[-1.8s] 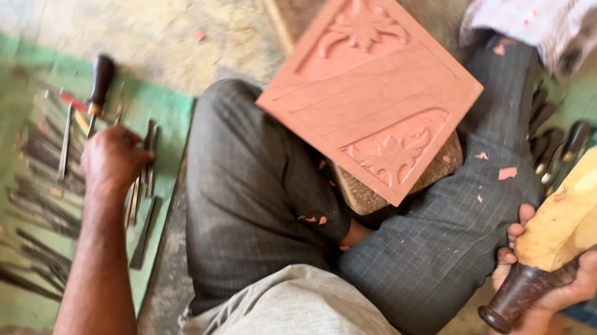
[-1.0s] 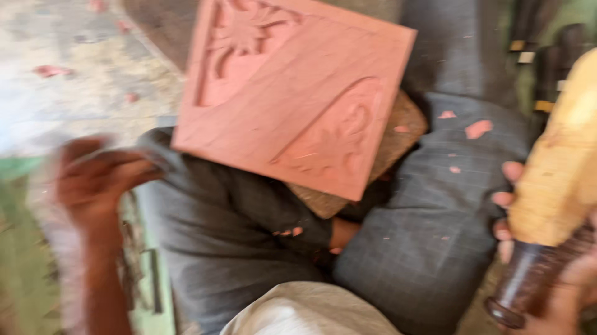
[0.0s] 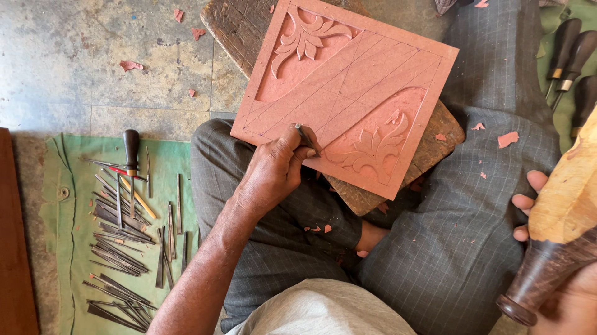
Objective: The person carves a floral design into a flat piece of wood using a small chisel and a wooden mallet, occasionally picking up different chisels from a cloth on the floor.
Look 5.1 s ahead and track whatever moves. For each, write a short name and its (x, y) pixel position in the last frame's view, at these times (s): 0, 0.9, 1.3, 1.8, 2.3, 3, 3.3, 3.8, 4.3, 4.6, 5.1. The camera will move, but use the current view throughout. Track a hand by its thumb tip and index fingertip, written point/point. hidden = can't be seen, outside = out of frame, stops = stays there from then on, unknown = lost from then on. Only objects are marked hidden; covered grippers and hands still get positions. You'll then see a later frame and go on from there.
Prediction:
two-tone wooden mallet: (567, 214) (376, 148) (384, 146) (381, 153) (381, 156) (399, 155) (390, 163) (401, 166) (413, 168) (423, 157) (425, 159)
left hand: (310, 150)/(300, 147) (298, 163)/(314, 151) (298, 168)/(312, 156) (301, 166)/(309, 164) (304, 165)/(312, 162) (312, 164)/(319, 157) (315, 165)/(322, 162) (320, 170)/(323, 165) (319, 173)/(324, 166) (317, 169)/(333, 159) (315, 173)/(343, 156)
right hand: (591, 212)/(564, 184) (379, 146)/(366, 127) (395, 150)/(382, 137) (389, 157)/(379, 145) (393, 158)/(383, 150) (415, 159)/(403, 141) (400, 169)/(403, 149) (403, 172)/(427, 158) (417, 174)/(456, 158) (435, 163)/(435, 147) (436, 165)/(439, 153)

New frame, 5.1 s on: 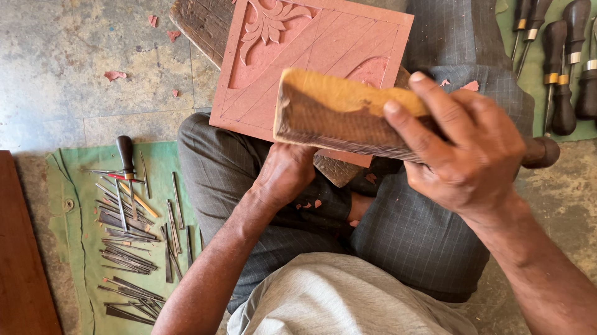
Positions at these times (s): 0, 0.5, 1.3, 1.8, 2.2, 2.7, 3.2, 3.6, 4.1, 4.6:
two-tone wooden mallet: (387, 119) (386, 126) (406, 130) (416, 133) (414, 126) (416, 126) (417, 133) (418, 138) (501, 119) (528, 117)
left hand: (299, 154)/(323, 134) (310, 157)/(318, 151) (314, 162)/(314, 161) (317, 159)/(324, 156) (314, 158)/(323, 147) (321, 154)/(332, 140) (322, 157)/(332, 146) (325, 165)/(335, 157) (349, 142)/(342, 137) (357, 140)/(349, 138)
right hand: (402, 125)/(395, 109) (401, 128)/(382, 110) (414, 142)/(443, 117) (417, 147)/(451, 120) (424, 136)/(435, 111) (429, 140)/(442, 115) (427, 142)/(434, 121) (427, 140)/(418, 128) (484, 150)/(548, 98) (487, 159)/(541, 99)

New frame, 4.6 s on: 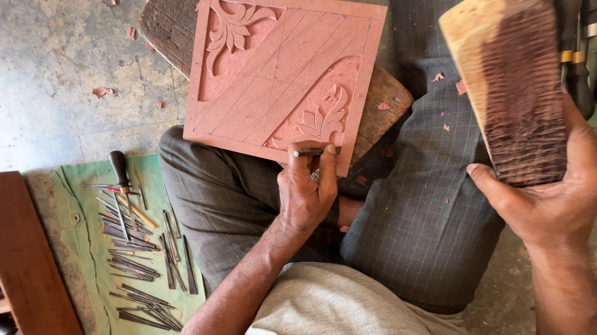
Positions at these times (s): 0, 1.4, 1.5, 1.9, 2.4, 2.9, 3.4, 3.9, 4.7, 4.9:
two-tone wooden mallet: (518, 116) (400, 137) (404, 134) (394, 139) (399, 129) (402, 120) (408, 110) (421, 93) (420, 97) (429, 78)
left hand: (333, 148)/(323, 146) (333, 163)/(331, 159) (331, 159)/(328, 155) (336, 162)/(332, 147) (340, 158)/(335, 151) (340, 153)/(339, 144) (346, 149)/(341, 138) (340, 138)/(329, 125) (343, 127)/(336, 123) (335, 124)/(331, 120)
right hand: (475, 163)/(530, 96) (395, 141)/(380, 115) (396, 135)/(379, 121) (389, 145)/(381, 117) (413, 121)/(416, 94) (412, 121)/(425, 94) (417, 109)/(422, 78) (428, 98)/(445, 61) (418, 92)/(391, 75) (434, 82)/(439, 45)

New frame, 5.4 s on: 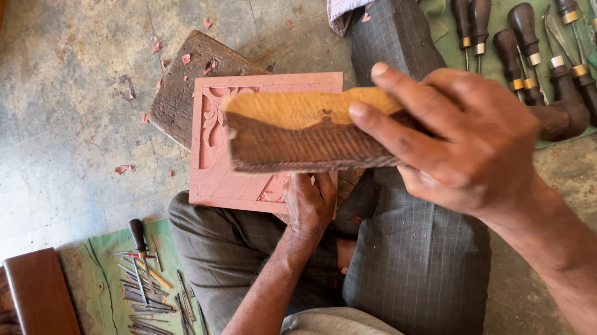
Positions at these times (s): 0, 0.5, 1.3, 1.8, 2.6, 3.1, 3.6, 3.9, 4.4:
two-tone wooden mallet: (364, 128) (365, 119) (362, 116) (360, 113) (376, 98) (379, 98) (378, 96) (379, 91) (377, 89)
left hand: (318, 164)/(314, 162) (319, 155)/(315, 151) (323, 154)/(318, 151) (327, 150)/(325, 152) (317, 140)/(312, 132) (317, 136)/(308, 129) (317, 140)/(314, 135) (323, 128)/(316, 126) (329, 129)/(320, 130)
right hand: (382, 130)/(361, 110) (384, 114)/(359, 98) (364, 118)/(345, 97) (356, 117)/(344, 92) (385, 90)/(352, 82) (384, 94)/(361, 77) (387, 94)/(360, 73) (373, 89)/(344, 72) (360, 82)/(345, 50)

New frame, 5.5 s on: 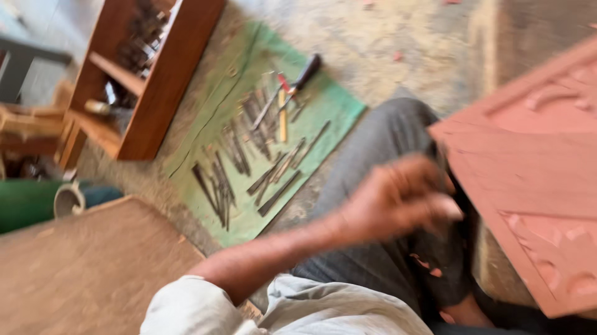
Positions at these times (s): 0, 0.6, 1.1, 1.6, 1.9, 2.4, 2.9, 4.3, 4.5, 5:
small steel chisel: hidden hidden (276, 173) (269, 177) (264, 179) (286, 150) (458, 205) hidden hidden hidden
left hand: (453, 210)/(450, 192) (323, 119)/(308, 116) (276, 173)/(270, 164) (266, 184)/(257, 176) (262, 191)/(256, 180) (295, 171)/(294, 156) (483, 214)/(480, 206) (468, 221)/(476, 215) (459, 213)/(459, 213) (464, 220)/(473, 213)

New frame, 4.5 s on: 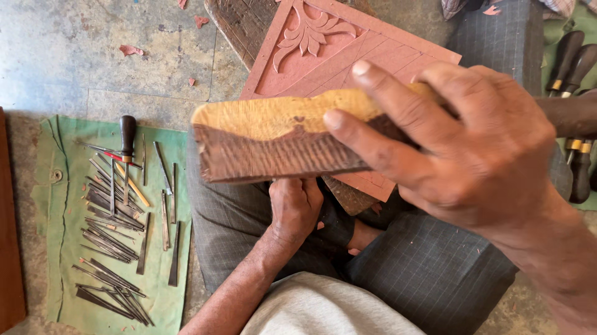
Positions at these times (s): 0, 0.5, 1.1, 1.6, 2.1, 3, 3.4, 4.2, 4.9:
two-tone wooden mallet: (359, 130) (355, 146) (361, 142) (362, 149) (387, 145) (393, 162) (391, 174) (398, 170) (401, 179)
left hand: (310, 170)/(310, 170) (316, 173)/(316, 163) (314, 173)/(315, 164) (315, 167)/(315, 150) (305, 166)/(309, 155) (309, 165)/(311, 138) (298, 168)/(297, 139) (293, 164)/(288, 136) (306, 176)/(308, 154)
right hand: (371, 141)/(344, 119) (337, 151)/(309, 96) (386, 149)/(349, 126) (393, 138)/(350, 127) (397, 141)/(360, 126) (390, 163)/(369, 153) (386, 160)/(366, 159) (413, 165)/(412, 154) (400, 162)/(379, 163)

